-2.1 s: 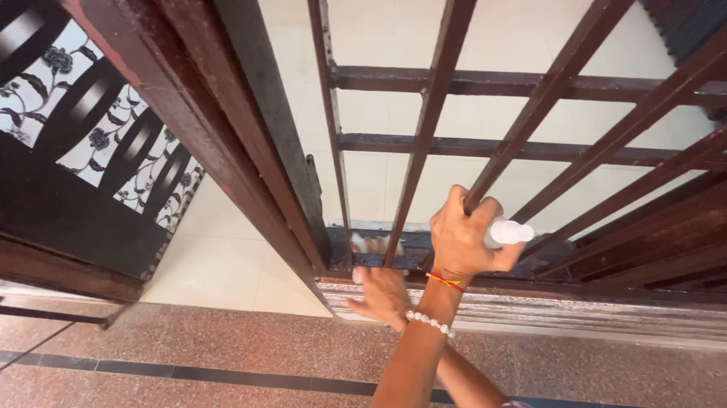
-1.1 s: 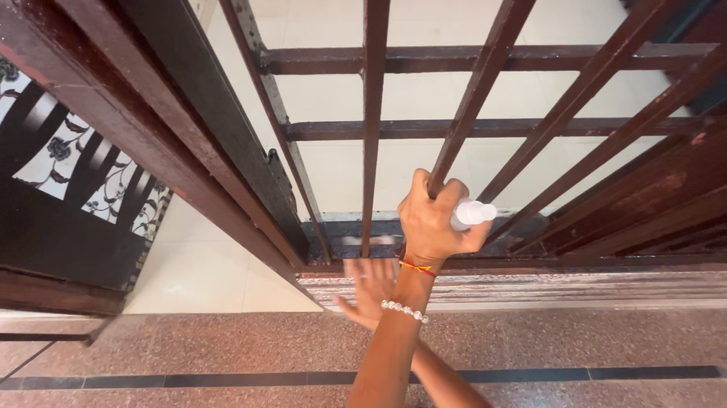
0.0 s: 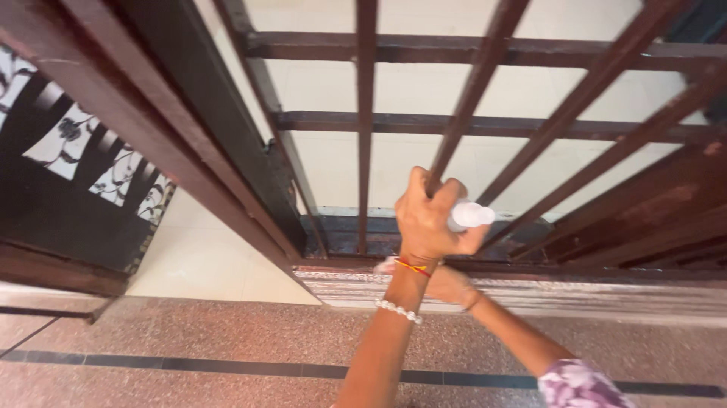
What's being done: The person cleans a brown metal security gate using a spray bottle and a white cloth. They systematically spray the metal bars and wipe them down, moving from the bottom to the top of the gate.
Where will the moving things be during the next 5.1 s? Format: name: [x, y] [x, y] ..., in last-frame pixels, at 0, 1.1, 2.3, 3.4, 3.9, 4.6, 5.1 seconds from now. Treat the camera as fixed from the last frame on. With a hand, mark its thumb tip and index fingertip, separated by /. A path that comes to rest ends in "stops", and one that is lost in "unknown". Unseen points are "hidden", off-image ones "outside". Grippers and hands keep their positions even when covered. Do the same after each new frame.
small clear spray bottle with white cap: [468, 215] [428, 214] [416, 207] [416, 242] [673, 230] [635, 210] [633, 202]
white cloth: [387, 266] [524, 266] [554, 241] [637, 214] [635, 199] [691, 167] [545, 260]
left hand: [489, 213]/[461, 197] [448, 210]/[431, 195] [437, 212]/[416, 198] [441, 249]/[409, 210] [682, 262]/[724, 223] [653, 227]/[664, 207] [645, 222]/[652, 208]
right hand: [413, 281]/[391, 269] [516, 290]/[509, 265] [536, 269]/[535, 250] [582, 244]/[588, 212] [586, 220]/[589, 200] [607, 193]/[642, 163] [517, 261]/[545, 254]

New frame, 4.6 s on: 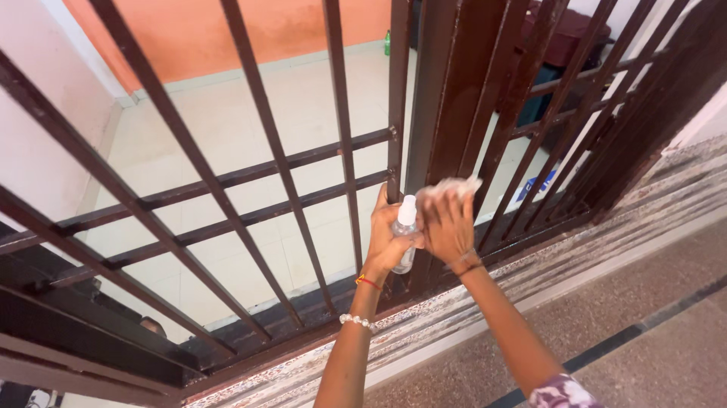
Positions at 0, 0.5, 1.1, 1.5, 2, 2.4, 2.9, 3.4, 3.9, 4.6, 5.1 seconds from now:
small clear spray bottle with white cap: [404, 232] [398, 228] [411, 226] [404, 224] [409, 221] [404, 226] [403, 227] [394, 230] [387, 229] [395, 221] [469, 253]
white cloth: [452, 189] [414, 288] [474, 196] [436, 257] [444, 260] [444, 215] [417, 290] [417, 213] [424, 287] [411, 290] [500, 260]
left hand: [418, 239]/[418, 225] [410, 238]/[409, 228] [426, 238]/[421, 227] [421, 237]/[416, 223] [423, 235]/[418, 223] [423, 239]/[415, 226] [418, 239]/[413, 227] [411, 237]/[404, 226] [405, 238]/[397, 229] [411, 227]/[403, 219] [481, 247]/[477, 231]
right hand: [418, 223]/[425, 196] [393, 298]/[414, 283] [494, 188]/[477, 181] [475, 259]/[457, 236] [458, 248]/[453, 244] [441, 243]/[456, 208] [404, 312]/[403, 288] [400, 241]/[396, 233] [438, 295]/[417, 296] [427, 297]/[403, 295] [516, 267]/[505, 254]

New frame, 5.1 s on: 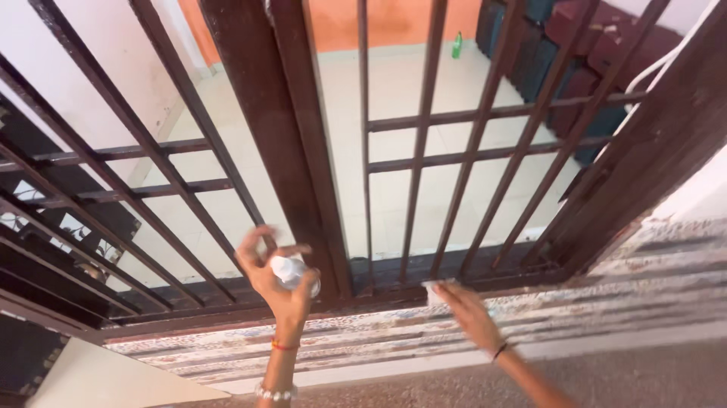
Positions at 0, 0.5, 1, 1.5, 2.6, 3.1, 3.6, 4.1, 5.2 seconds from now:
small clear spray bottle with white cap: [292, 273] [355, 267] [412, 218] [403, 195] [415, 192] [424, 184] [422, 206] stops
white cloth: [436, 292] [372, 176] hidden hidden [429, 250] [489, 152] [455, 246] [472, 180] [544, 202]
left hand: [314, 271]/[311, 254] [376, 263]/[367, 242] [427, 217]/[435, 193] [419, 196]/[415, 191] [431, 198]/[424, 193] [439, 199]/[431, 189] [440, 218]/[428, 208] [435, 212]/[419, 196] [436, 213]/[419, 204]
right hand: [456, 305]/[439, 288] [378, 186]/[385, 167] [394, 245]/[397, 228] [379, 252]/[386, 246] [434, 262]/[441, 246] [500, 155]/[499, 144] [469, 244]/[469, 235] [474, 179]/[486, 175] [546, 200]/[559, 198]

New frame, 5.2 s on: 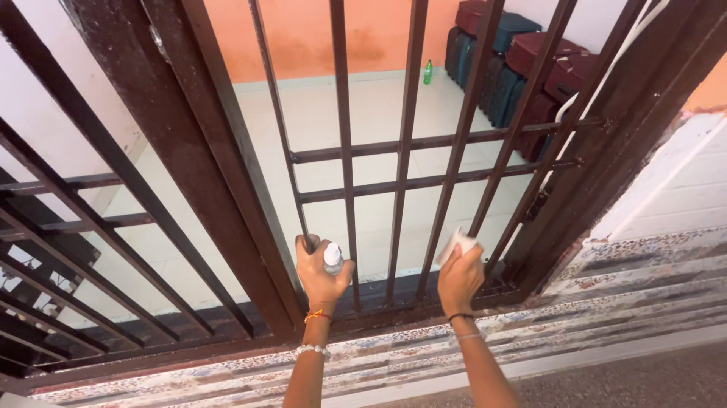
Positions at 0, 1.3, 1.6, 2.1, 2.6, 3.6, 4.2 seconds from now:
small clear spray bottle with white cap: [333, 260] [334, 266] [333, 268] [332, 268] [331, 270] [328, 274] [325, 273]
white cloth: [457, 246] [568, 260] [562, 201] [528, 300] [491, 306] hidden [472, 288]
right hand: [458, 244]/[470, 242] [565, 262]/[575, 248] [556, 203]/[573, 198] [527, 306]/[529, 300] [467, 329]/[486, 305] [323, 340]/[322, 300] [466, 332]/[466, 290]

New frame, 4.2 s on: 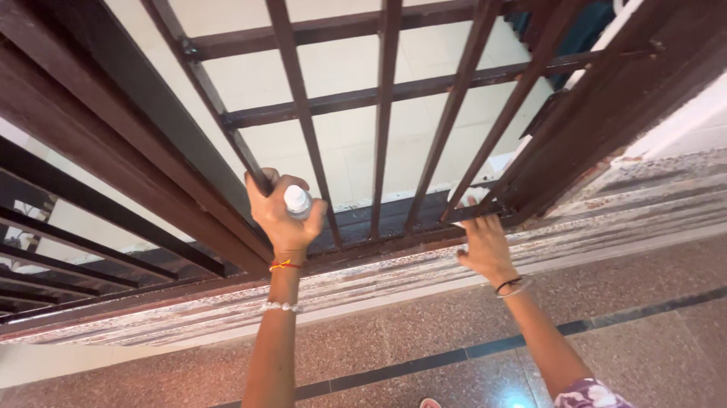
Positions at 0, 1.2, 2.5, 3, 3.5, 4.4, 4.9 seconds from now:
white cloth: [469, 204] [395, 243] [434, 236] [515, 222] [478, 232] [447, 192] [399, 205]
right hand: [460, 250]/[462, 207] [405, 262]/[390, 243] [451, 245]/[430, 240] [537, 240]/[515, 225] [456, 266]/[475, 234] [437, 247]/[436, 203] [393, 256]/[393, 201]

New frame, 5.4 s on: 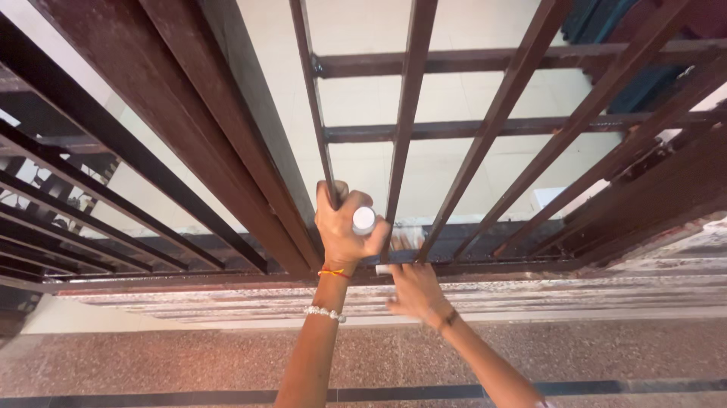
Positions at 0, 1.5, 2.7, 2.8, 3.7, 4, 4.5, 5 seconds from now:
white cloth: [406, 240] [360, 281] [406, 233] [391, 241] [528, 265] [522, 236] [468, 234] [427, 235]
right hand: [387, 303]/[387, 245] [365, 320]/[363, 271] [375, 283]/[377, 239] [340, 274]/[343, 241] [487, 305]/[516, 256] [485, 286]/[505, 229] [437, 295]/[448, 235] [396, 293]/[407, 233]

